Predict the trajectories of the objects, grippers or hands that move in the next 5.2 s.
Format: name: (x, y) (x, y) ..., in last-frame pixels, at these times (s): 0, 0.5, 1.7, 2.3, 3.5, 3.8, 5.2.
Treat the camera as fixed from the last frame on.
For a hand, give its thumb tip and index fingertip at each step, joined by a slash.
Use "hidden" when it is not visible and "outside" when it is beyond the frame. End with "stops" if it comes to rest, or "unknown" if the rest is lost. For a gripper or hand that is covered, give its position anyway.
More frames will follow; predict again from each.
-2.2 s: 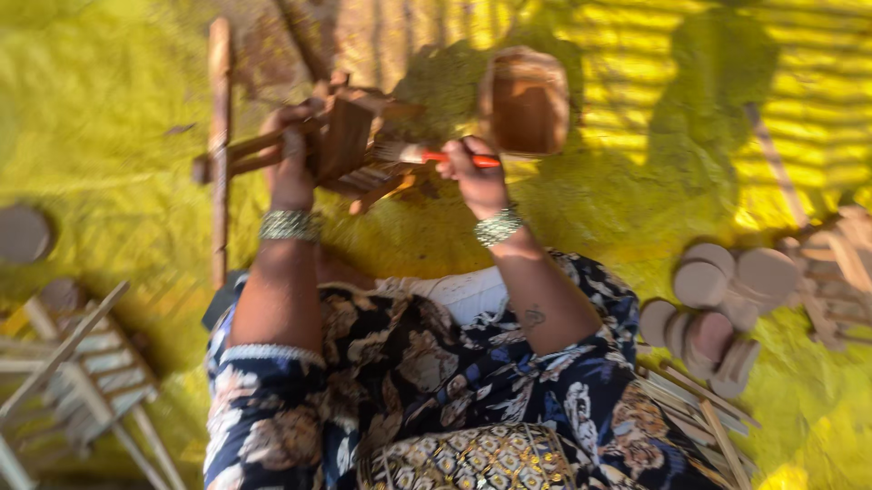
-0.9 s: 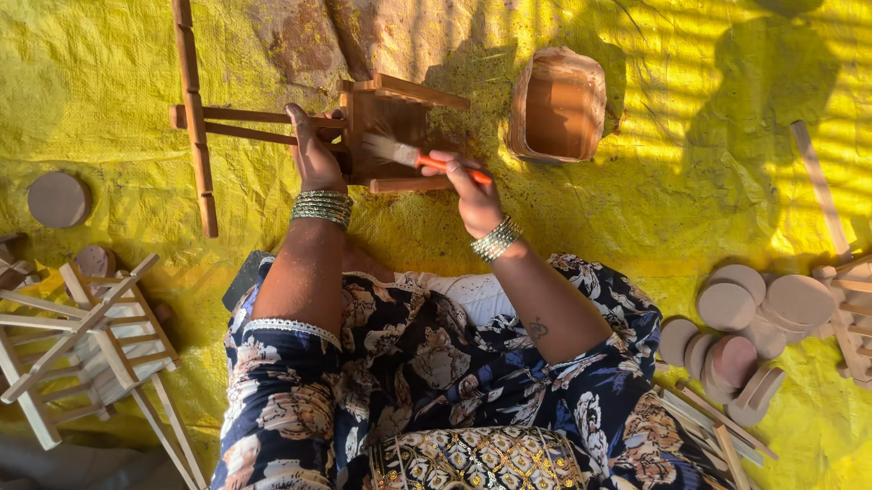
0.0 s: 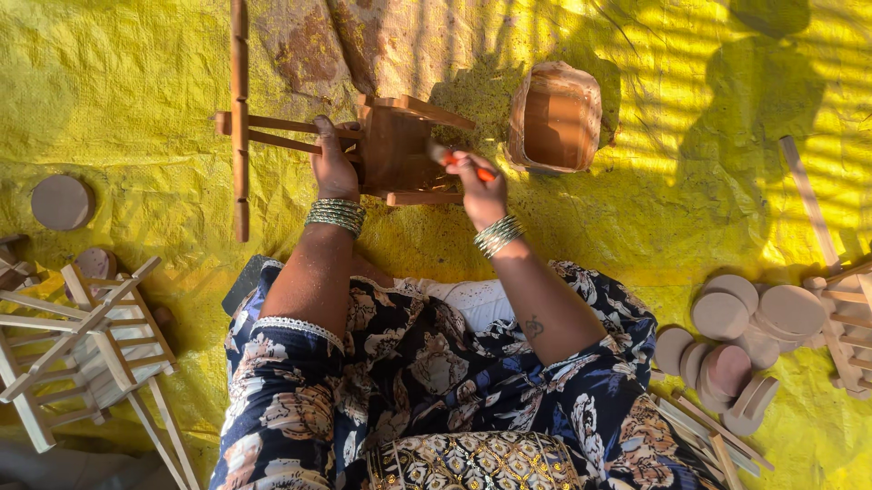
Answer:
brown painted wooden toy cart: (395, 150) (407, 153) (358, 102) (339, 104) (372, 130) (387, 133) (405, 143)
orange-handled paintbrush: (454, 161) (467, 151) (506, 116) (482, 132) (477, 134) (449, 149) (471, 173)
left hand: (318, 117)/(353, 127) (331, 117)/(359, 124) (294, 93)/(325, 72) (255, 91)/(274, 92) (235, 107)/(285, 114) (269, 111)/(313, 114) (302, 118)/(342, 124)
right hand: (463, 156)/(455, 150) (474, 148)/(466, 140) (508, 141)/(508, 124) (486, 152)/(486, 137) (483, 153)/(484, 136) (452, 166)/(452, 152) (484, 160)/(474, 170)

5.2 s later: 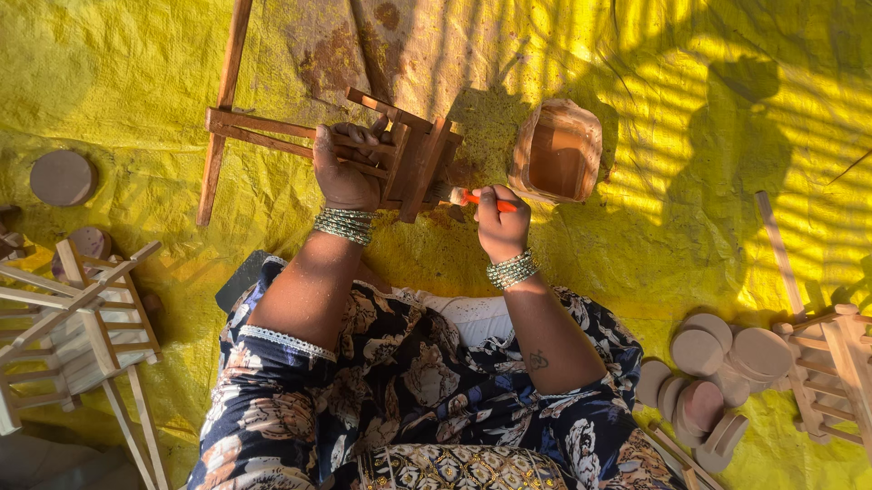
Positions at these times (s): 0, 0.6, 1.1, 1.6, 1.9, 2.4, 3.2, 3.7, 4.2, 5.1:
brown painted wooden toy cart: (413, 163) (402, 155) (392, 162) (414, 167) (423, 170) (404, 191) (326, 142) (39, 153) (49, 75) outside
orange-handled paintbrush: (471, 199) (456, 205) (451, 211) (481, 174) (476, 175) (503, 174) (557, 196) (542, 195) (555, 189) (529, 203)
left hand: (315, 129)/(354, 139) (288, 119)/(332, 127) (265, 104)/(314, 121) (305, 109)/(347, 129) (334, 112)/(370, 136) (356, 106)/(355, 102) (245, 84)/(248, 80) (3, 219)/(11, 177) (59, 103)/(96, 85) (197, 109)/(203, 100)
right hand: (485, 188)/(475, 196) (466, 205)/(458, 205) (461, 204)/(461, 210) (488, 188)/(484, 181) (495, 184)/(488, 176) (518, 167)/(510, 164) (580, 189)/(568, 185) (552, 178)/(553, 170) (566, 163)/(560, 164) (560, 200)/(549, 198)

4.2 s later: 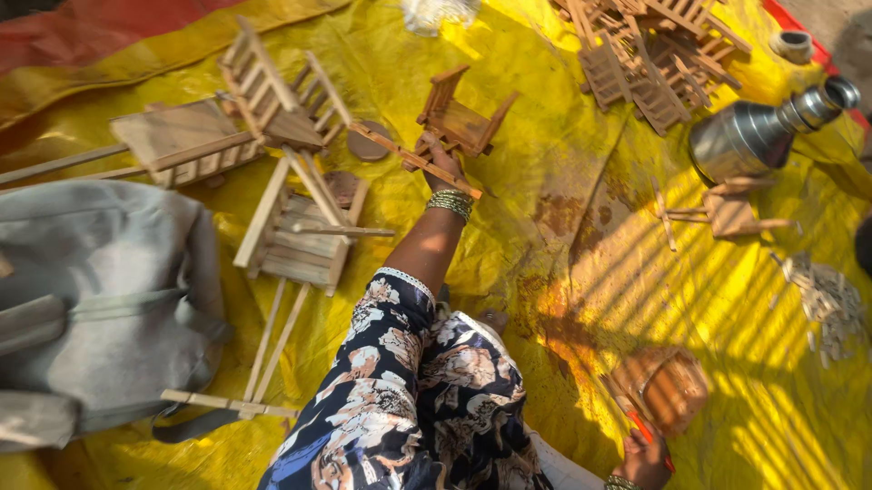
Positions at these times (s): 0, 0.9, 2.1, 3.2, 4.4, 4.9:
brown painted wooden toy cart: (461, 122) (497, 116) (519, 69) stops
orange-handled paintbrush: (638, 423) (600, 414) (594, 419) (650, 435) (688, 483) (665, 471)
pale wooden toy cart: (289, 116) (289, 116) (289, 116) (289, 116) (285, 115) (261, 113)
left hand: (419, 123)/(435, 126) (450, 173)/(453, 169) (564, 175)/(559, 142) (345, 268)/(343, 231) (305, 142)/(253, 89) (258, 79)/(220, 82)
right hand: (662, 413)/(652, 408) (631, 434)/(617, 424) (619, 433)/(607, 424) (681, 438)/(662, 428) outside outside/(680, 475)

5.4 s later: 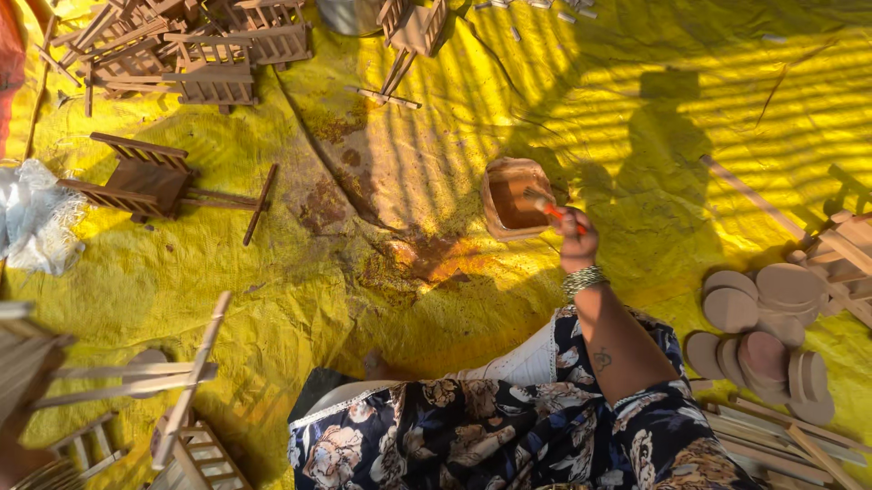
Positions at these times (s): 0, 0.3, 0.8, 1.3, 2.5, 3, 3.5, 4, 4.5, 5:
orange-handled paintbrush: (553, 212) (530, 210) (512, 213) (512, 207) (540, 207) (532, 215) (532, 215) (545, 203) (557, 204) (465, 236)
pale wooden toy cart: (25, 370) (284, 262) (413, 266) (427, 270) (405, 267) (406, 263) (407, 263) (409, 263) (416, 262) (430, 263)
left hand: (3, 362)/outside (227, 264)/(237, 269) (383, 262)/(396, 269) (380, 250)/(400, 286) (390, 265)/(384, 275) (388, 264)/(384, 273) (390, 261)/(378, 269) (382, 259)/(383, 266) (388, 256)/(383, 264) (404, 255)/(401, 260)
right hand: (563, 204)/(558, 200) (520, 206)/(521, 199) (499, 211)/(501, 205) (508, 207)/(509, 202) (546, 201)/(544, 202) (532, 209)/(530, 210) (536, 206)/(532, 207) (559, 190)/(554, 189) (585, 185)/(572, 189) (489, 228)/(482, 226)

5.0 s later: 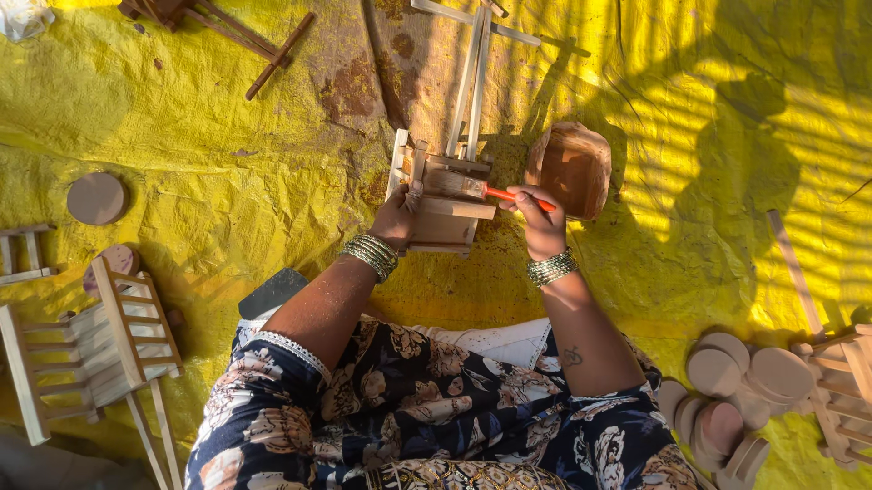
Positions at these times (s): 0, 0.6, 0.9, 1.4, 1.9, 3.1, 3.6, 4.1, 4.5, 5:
orange-handled paintbrush: (493, 192) (472, 198) (499, 202) (498, 198) (497, 194) (507, 214) (481, 213) (464, 203) (474, 190) (474, 199)
pale wooden toy cart: (444, 204) (441, 205) (446, 204) (446, 201) (442, 200) (439, 202) (443, 204) (441, 192) (439, 182) (439, 185)
left hand: (420, 184)/(415, 186) (417, 179)/(418, 182) (423, 182)/(422, 186) (416, 177)/(418, 180) (406, 172)/(407, 178) (399, 172)/(401, 189) (407, 172)/(407, 182) (404, 166)/(404, 181) (411, 159)/(405, 164) (409, 165)/(402, 167)
right hand: (523, 194)/(516, 189) (488, 209)/(486, 201) (501, 215)/(499, 208) (501, 216)/(500, 204) (506, 217)/(507, 206) (529, 217)/(521, 215) (503, 221)/(499, 216) (474, 233)/(470, 218) (480, 221)/(474, 205) (483, 220)/(480, 209)

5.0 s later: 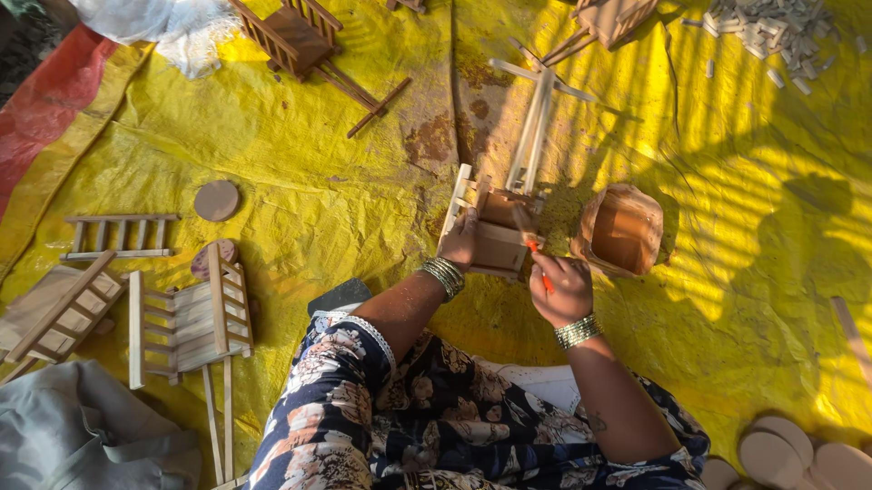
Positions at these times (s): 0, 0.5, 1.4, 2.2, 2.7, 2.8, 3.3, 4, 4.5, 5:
orange-handled paintbrush: (531, 245) (514, 251) (540, 254) (565, 268) (498, 245) (510, 240) (537, 250) (531, 248) (539, 253) (561, 260)
pale wooden toy cart: (497, 231) (496, 234) (504, 246) (507, 255) (504, 238) (503, 240) (497, 234) (496, 236) (500, 237) (503, 241)
left hand: (474, 210)/(465, 213) (471, 212)/(466, 214) (480, 223)/(474, 219) (485, 229)/(483, 227) (474, 217)/(480, 217) (484, 221)/(486, 218) (475, 213)/(471, 214) (472, 216)/(461, 218) (476, 220)/(470, 221) (480, 223)/(474, 221)
right hand: (538, 266)/(536, 255) (531, 270)/(526, 259) (567, 266)/(558, 259) (583, 268)/(575, 264) (509, 278)/(507, 257) (513, 276)/(510, 257) (540, 276)/(538, 261) (534, 274)/(532, 260) (542, 274)/(539, 263) (575, 269)/(568, 265)

